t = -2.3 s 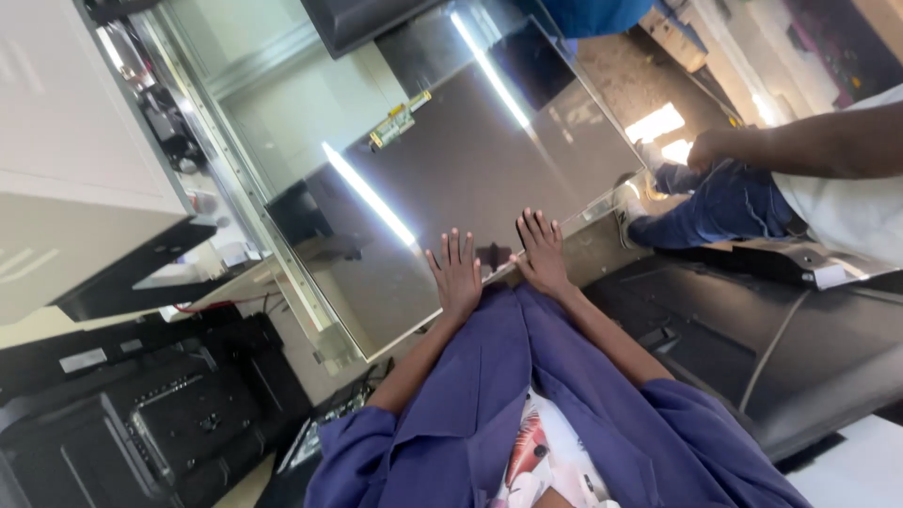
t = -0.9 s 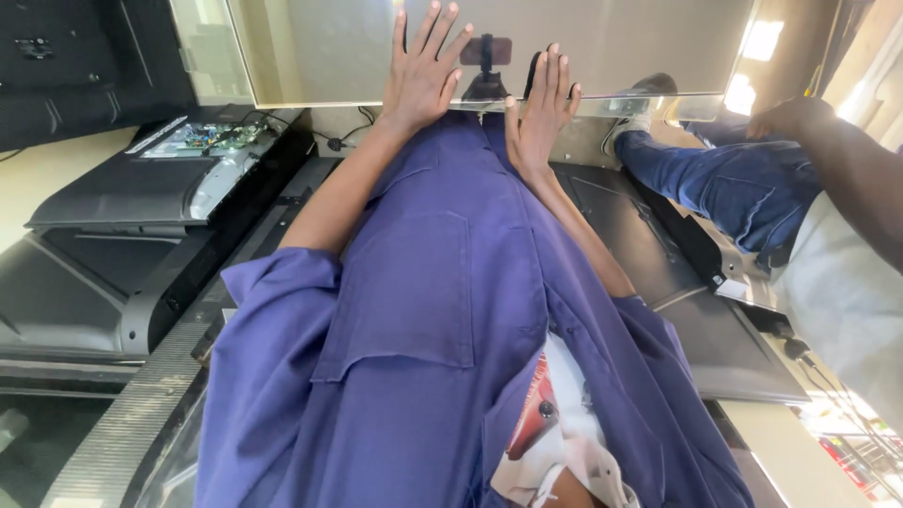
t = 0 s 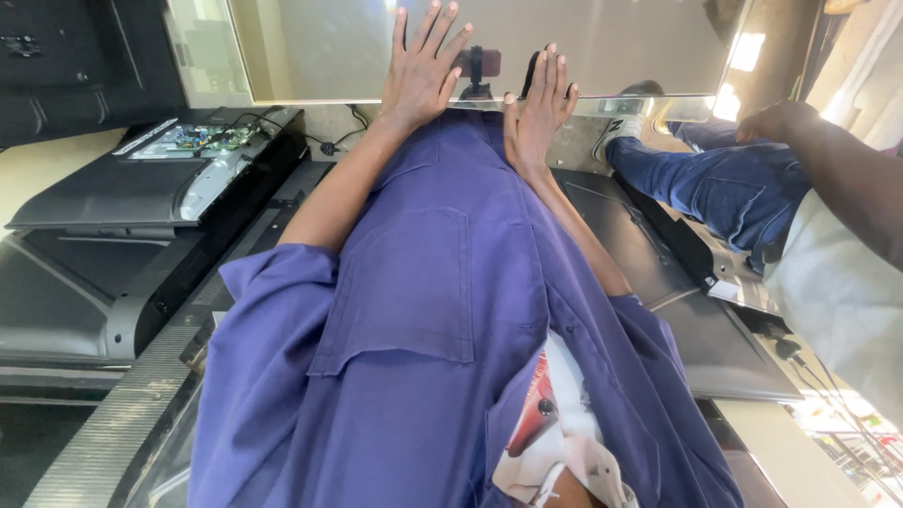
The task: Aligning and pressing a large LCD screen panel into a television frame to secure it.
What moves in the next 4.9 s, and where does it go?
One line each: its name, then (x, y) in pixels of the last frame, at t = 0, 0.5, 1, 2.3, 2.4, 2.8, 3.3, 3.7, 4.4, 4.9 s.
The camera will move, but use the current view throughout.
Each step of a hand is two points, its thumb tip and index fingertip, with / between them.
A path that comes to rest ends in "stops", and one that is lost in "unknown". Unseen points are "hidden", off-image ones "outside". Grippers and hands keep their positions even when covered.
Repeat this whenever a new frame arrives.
right hand: (512, 91)/(542, 51) (505, 92)/(542, 51) (507, 90)/(540, 50) (506, 149)/(495, 115) (521, 138)/(516, 100) (509, 136)/(514, 95) (503, 158)/(487, 138) (483, 77)/(534, 28) (542, 110)/(559, 64) (504, 87)/(550, 35)

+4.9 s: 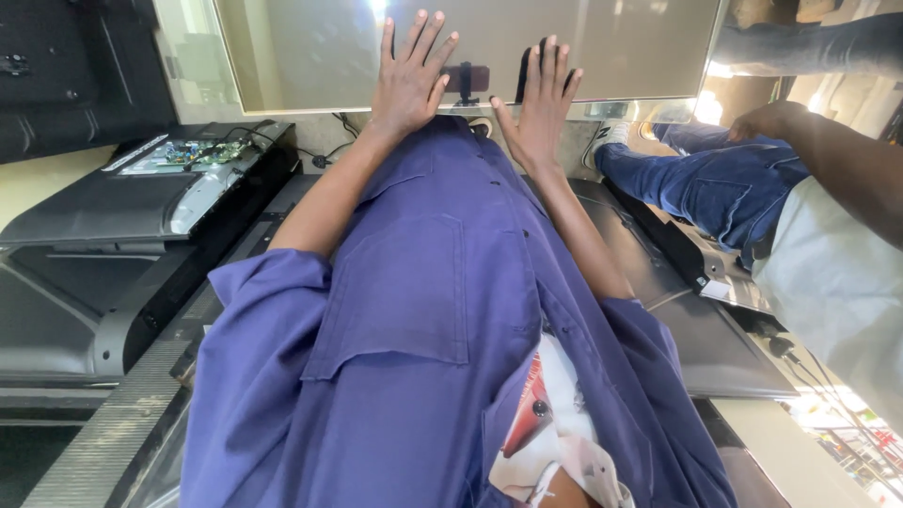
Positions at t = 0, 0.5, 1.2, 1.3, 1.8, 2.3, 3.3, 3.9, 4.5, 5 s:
right hand: (492, 94)/(535, 43) (498, 96)/(528, 46) (486, 101)/(525, 45) (493, 101)/(525, 45) (495, 100)/(526, 44) (498, 99)/(525, 45) (503, 101)/(525, 45) (515, 100)/(529, 45) (516, 97)/(533, 44) (508, 99)/(518, 47)

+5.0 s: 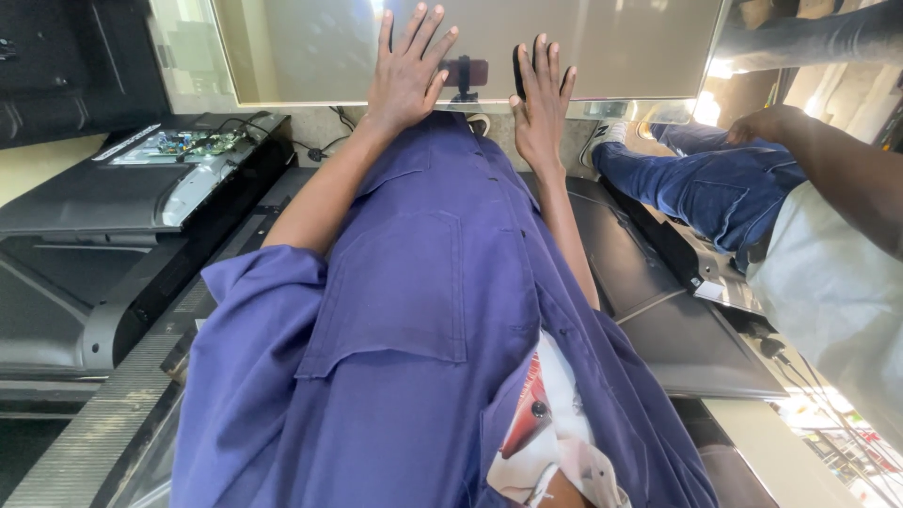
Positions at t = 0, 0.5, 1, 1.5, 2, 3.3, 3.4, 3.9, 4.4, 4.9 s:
large glossy LCD screen panel: (471, 32) (470, 33) (469, 34) (473, 32) (470, 13) (477, 36) (475, 35) (472, 34) (475, 31) (475, 23)
right hand: (510, 97)/(520, 44) (508, 95)/(527, 43) (509, 95)/(528, 43) (510, 95)/(531, 43) (521, 88)/(540, 41) (540, 100)/(545, 47) (514, 97)/(544, 47) (508, 96)/(541, 46) (501, 121)/(519, 68) (482, 159)/(481, 111)

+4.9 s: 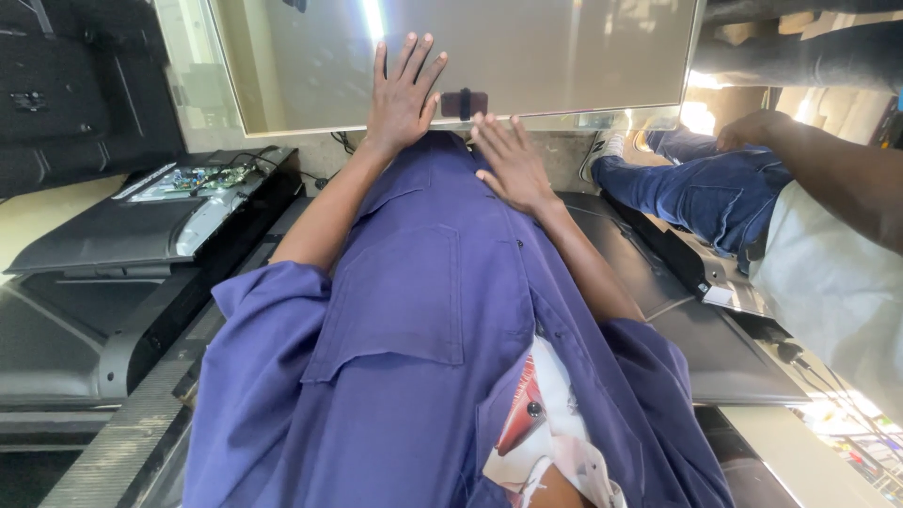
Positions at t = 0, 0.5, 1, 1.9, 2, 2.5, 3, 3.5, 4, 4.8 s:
large glossy LCD screen panel: (459, 47) outside outside (457, 31) (458, 46) (462, 62) (462, 60) (461, 59) (461, 59) (444, 49)
left hand: (440, 91)/(446, 53) (441, 95)/(447, 56) (441, 94)/(448, 53) (442, 96)/(449, 58) (442, 98)/(449, 60) (442, 96)/(447, 57) (441, 95)/(447, 57) (440, 94)/(447, 57) (441, 95)/(447, 57) (422, 92)/(428, 53)
right hand: (473, 173)/(470, 127) (501, 151)/(489, 121) (507, 103)/(533, 57) (507, 116)/(528, 66) (511, 117)/(526, 68) (512, 114)/(523, 68) (509, 115)/(522, 68) (506, 113)/(521, 67) (508, 114)/(519, 71) (489, 117)/(499, 73)

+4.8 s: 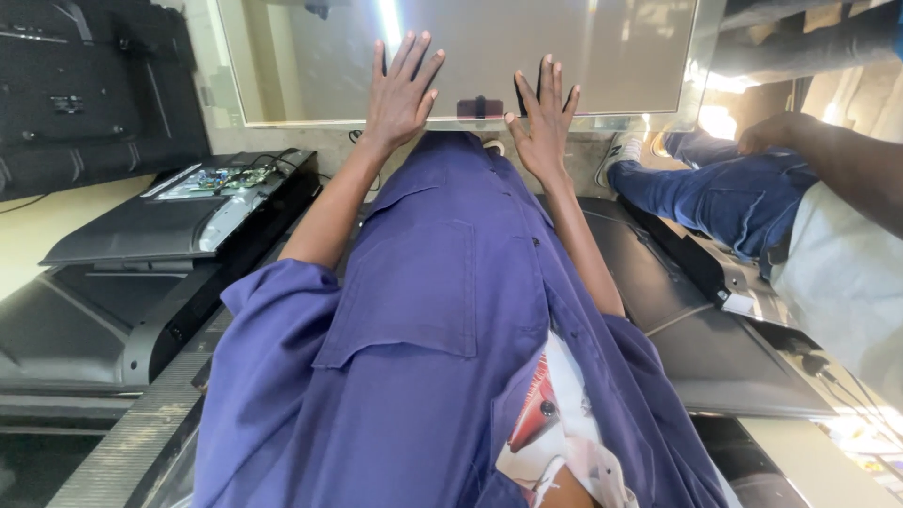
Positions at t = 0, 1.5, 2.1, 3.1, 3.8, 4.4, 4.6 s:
large glossy LCD screen panel: (460, 45) (454, 56) (454, 55) (453, 39) (449, 39) (443, 3) outside

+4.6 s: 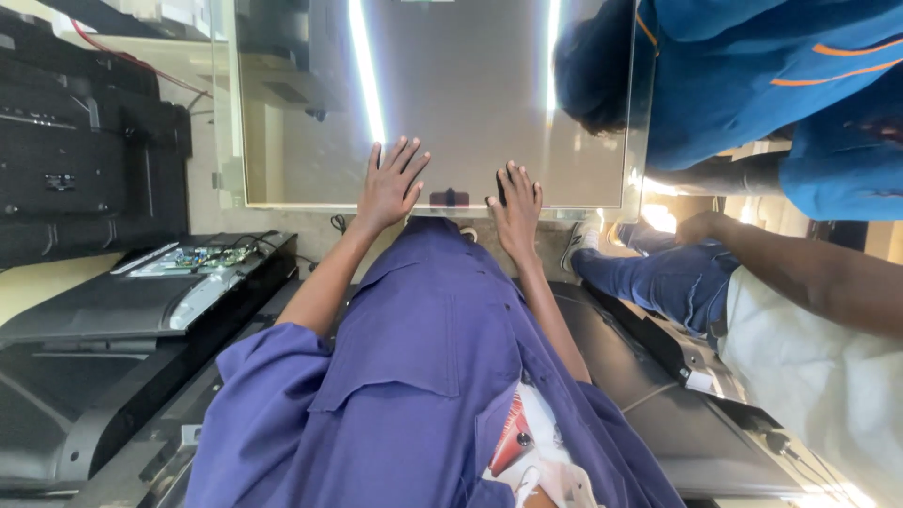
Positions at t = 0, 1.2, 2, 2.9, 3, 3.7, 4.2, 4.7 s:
right hand: (486, 197)/(497, 170) (494, 193)/(494, 173) (470, 227)/(477, 191) (496, 219)/(496, 189) (476, 231)/(482, 196) (497, 195)/(519, 163) stops

